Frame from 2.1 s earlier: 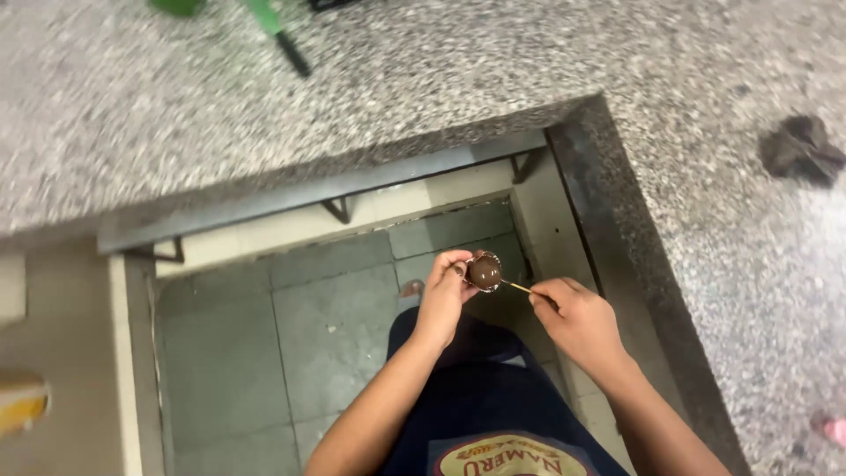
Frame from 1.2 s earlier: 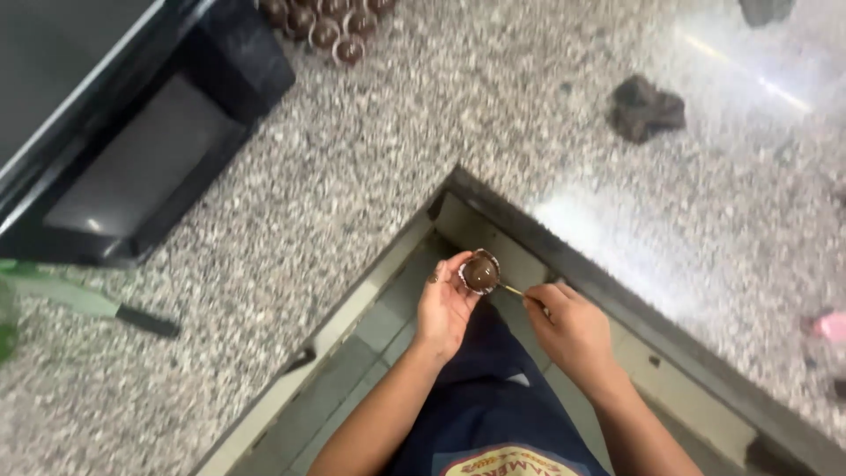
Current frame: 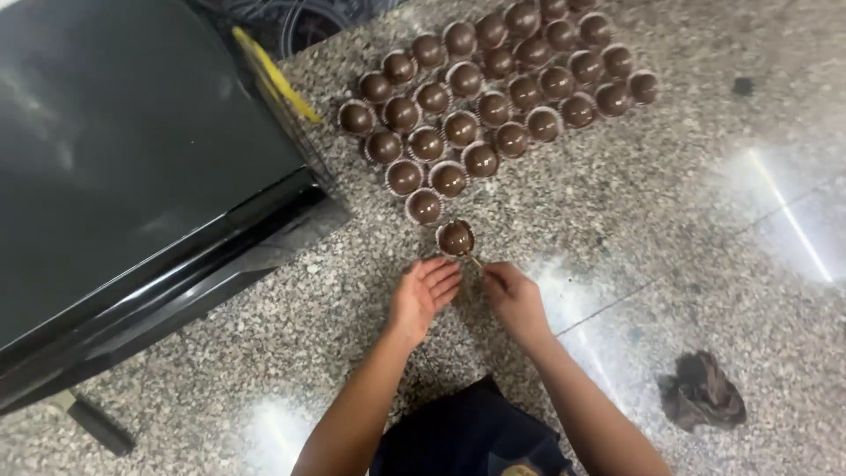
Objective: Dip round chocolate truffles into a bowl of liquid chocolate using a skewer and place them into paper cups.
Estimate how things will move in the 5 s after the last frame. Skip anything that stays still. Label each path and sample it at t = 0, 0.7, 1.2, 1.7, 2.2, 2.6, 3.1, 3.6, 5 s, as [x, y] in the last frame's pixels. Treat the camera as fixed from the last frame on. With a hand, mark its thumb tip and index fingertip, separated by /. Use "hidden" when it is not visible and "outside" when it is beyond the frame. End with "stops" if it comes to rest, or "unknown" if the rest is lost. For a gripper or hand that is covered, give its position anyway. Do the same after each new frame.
wooden skewer: [478, 263] [463, 259] [462, 262] [452, 265] [471, 289] [586, 387] outside outside outside
round chocolate truffle: [456, 238] [437, 231] [433, 228] [427, 231] [428, 249] stops
pink paper cup: [455, 241] [435, 233] [432, 230] [426, 234] [426, 251] stops
dark crumpled cloth: [702, 391] [702, 391] [702, 391] [702, 391] [702, 391] [702, 391] [662, 364] [622, 335] [557, 271]
left hand: [414, 261]/[445, 259] [431, 258]/[448, 251] [425, 253]/[443, 243] [423, 254]/[444, 245] [426, 263]/[449, 250] [497, 324]/[511, 310] [668, 370]/[673, 371] [632, 320]/[628, 322] [556, 284]/[560, 250]
right hand: [489, 279]/[489, 269] [476, 274]/[476, 266] [471, 278]/[478, 274] [463, 283]/[465, 278] [483, 313]/[488, 312] [589, 425]/[583, 425] outside outside outside

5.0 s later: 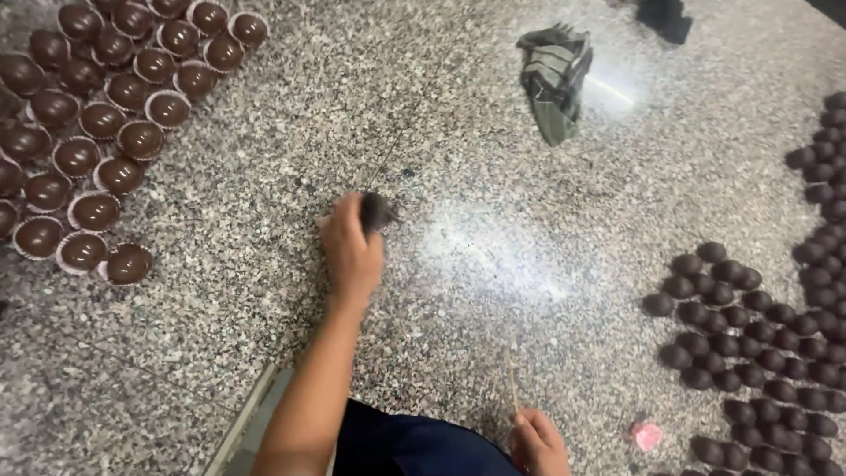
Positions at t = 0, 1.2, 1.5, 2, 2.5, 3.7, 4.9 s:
wooden skewer: [513, 381] outside outside outside outside outside outside
dark crumpled cloth: [374, 212] [482, 323] [541, 315] [510, 332] stops
pink paper cup: hidden hidden hidden hidden [616, 426] [637, 455] outside
stack of pink paper cups: [646, 435] [646, 435] [646, 435] [628, 427] [618, 424] [618, 416] [580, 408]
pink paper cup: hidden hidden hidden hidden hidden [581, 433] [569, 457]
left hand: [376, 223]/[362, 192] [492, 322]/[498, 327] [586, 381]/[587, 352] [621, 418]/[609, 406] [620, 421]/[614, 408] [638, 463]/[627, 440] outside
right hand: [519, 420]/[512, 421] outside outside outside outside outside outside

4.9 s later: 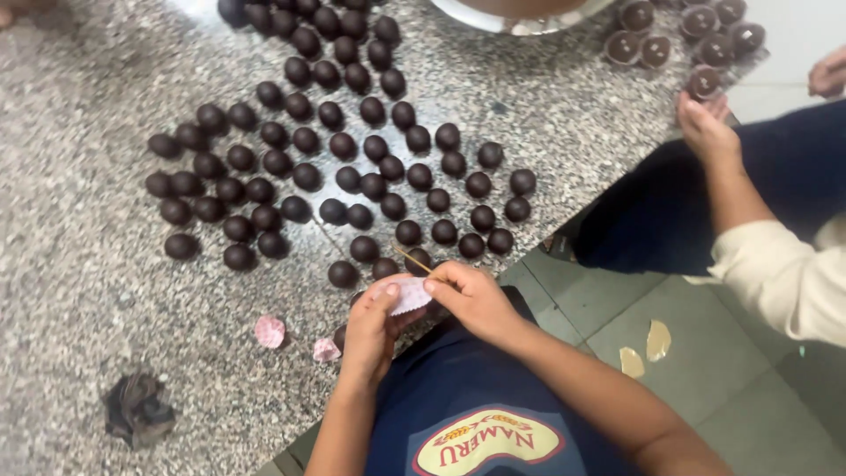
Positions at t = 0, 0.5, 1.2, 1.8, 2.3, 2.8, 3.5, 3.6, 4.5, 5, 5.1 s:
wooden skewer: [415, 262] [582, 205] [593, 162] [581, 164] outside outside outside outside outside outside outside
round chocolate truffle: [524, 181] [524, 181] hidden hidden outside outside outside outside outside outside outside
pink paper cup: [410, 295] [509, 222] [575, 156] [589, 143] [510, 159] [487, 207] [494, 196] stops
left hand: [394, 289]/[409, 278] [502, 210]/[511, 202] [574, 150]/[566, 135] [585, 137]/[582, 125] [510, 156]/[504, 141] [480, 203]/[475, 189] [486, 191]/[482, 177] stops
right hand: [429, 284]/[430, 289] [599, 219]/[590, 212] [619, 170]/[611, 166] [594, 168]/[586, 166] outside outside outside outside outside outside outside

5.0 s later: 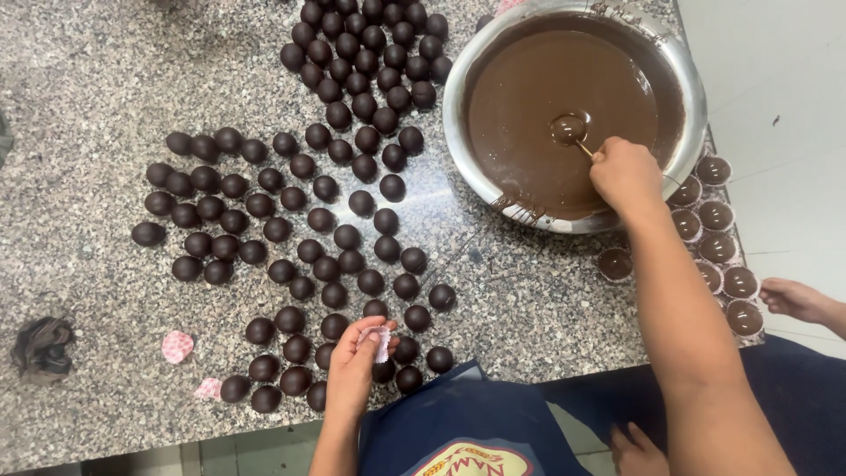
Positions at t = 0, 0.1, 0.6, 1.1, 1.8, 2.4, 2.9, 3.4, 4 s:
wooden skewer: [584, 148] [585, 150] [585, 147] [585, 164] [577, 192] [572, 206] [567, 206] [568, 210] [561, 210]
round chocolate truffle: [568, 128] [571, 129] [565, 118] [570, 128] [561, 157] [555, 173] [552, 177] [554, 175] [545, 182]
pink paper cup: [378, 342] [378, 342] [379, 341] [385, 342] [390, 342] [390, 348] [394, 348] stops
left hand: [373, 334]/[381, 319] [373, 334]/[382, 320] [376, 333]/[385, 319] [382, 333]/[393, 320] [388, 334]/[399, 320] [389, 339]/[400, 326] [391, 340]/[402, 327] [394, 339]/[405, 327] [398, 340]/[409, 329]
right hand: [600, 154]/[603, 156] [601, 154]/[604, 157] [599, 159]/[598, 163] [591, 180]/[594, 178] [583, 207]/[589, 205] [580, 220]/[585, 217] [576, 224]/[580, 222] stops

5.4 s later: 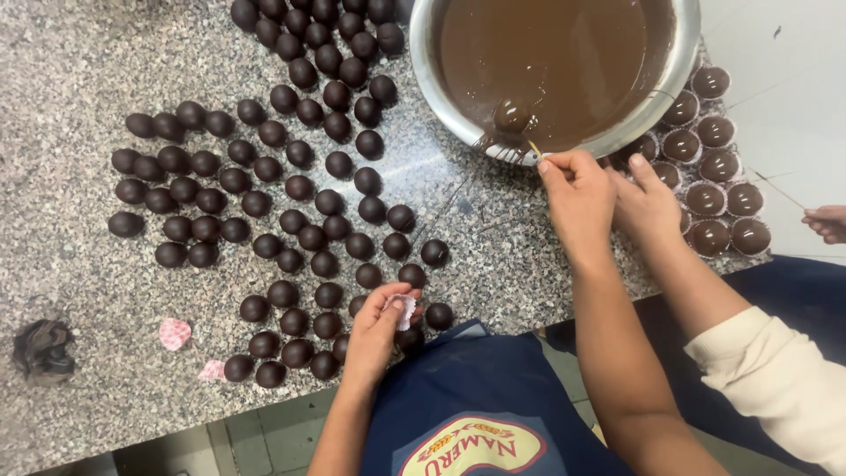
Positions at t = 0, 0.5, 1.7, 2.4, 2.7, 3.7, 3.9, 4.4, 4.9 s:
wooden skewer: [534, 149] [522, 154] [499, 224] [582, 182] [551, 198] [537, 204] [531, 212] [503, 232] [488, 236]
round chocolate truffle: [512, 119] [498, 123] [463, 195] [559, 142] [524, 161] [509, 171] [502, 178] [468, 203] [454, 212]
pink paper cup: [402, 309] [400, 311] [443, 206] [460, 221] [464, 214] [457, 229] [460, 224] [453, 220] [452, 228]
left hand: [398, 302]/[409, 288] [397, 302]/[408, 288] [417, 182]/[458, 187] [457, 219]/[453, 200] [460, 214]/[464, 210] [455, 220]/[461, 211] [451, 223]/[460, 203] [429, 194]/[466, 197] [417, 196]/[460, 201]
right hand: [544, 165]/[549, 162] [534, 168]/[538, 166] [512, 237]/[513, 235] [587, 201]/[591, 197] [561, 216]/[565, 212] [548, 220]/[550, 217] [542, 226]/[545, 222] [516, 244]/[517, 240] [501, 249]/[502, 246]

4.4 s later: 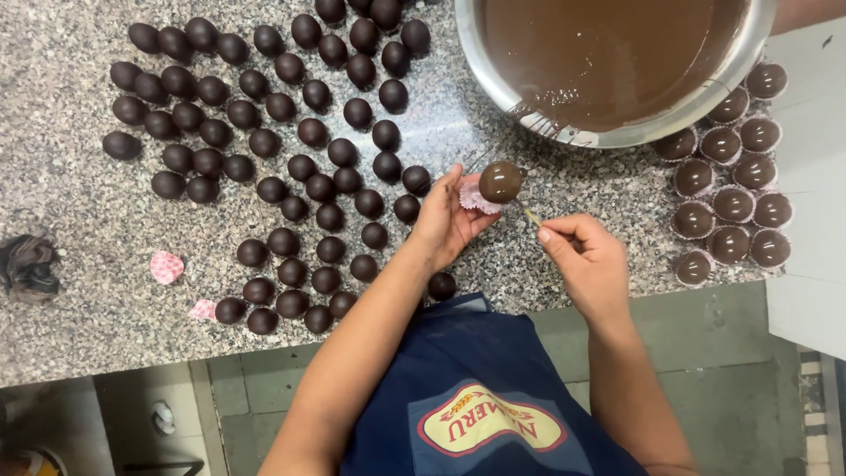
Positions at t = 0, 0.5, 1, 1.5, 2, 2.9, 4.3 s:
wooden skewer: [531, 218] [514, 220] [514, 222] [516, 225] [510, 230] [506, 242] [164, 341]
round chocolate truffle: [500, 182] [482, 189] [485, 190] [487, 193] [480, 199] [475, 213] [138, 338]
pink paper cup: [477, 197] [476, 205] [477, 208] [479, 209] [477, 207] [474, 218] [147, 338]
left hand: [457, 165]/[495, 175] [445, 166]/[489, 179] [446, 177]/[480, 183] [459, 210]/[478, 180] [449, 201]/[476, 182] [440, 211]/[468, 202] [108, 354]/[140, 323]
right hand: [543, 234]/[545, 229] [526, 235]/[526, 232] [526, 238]/[527, 236] [529, 241]/[530, 239] [523, 245]/[526, 244] [517, 256]/[522, 249] [175, 348]/[176, 339]

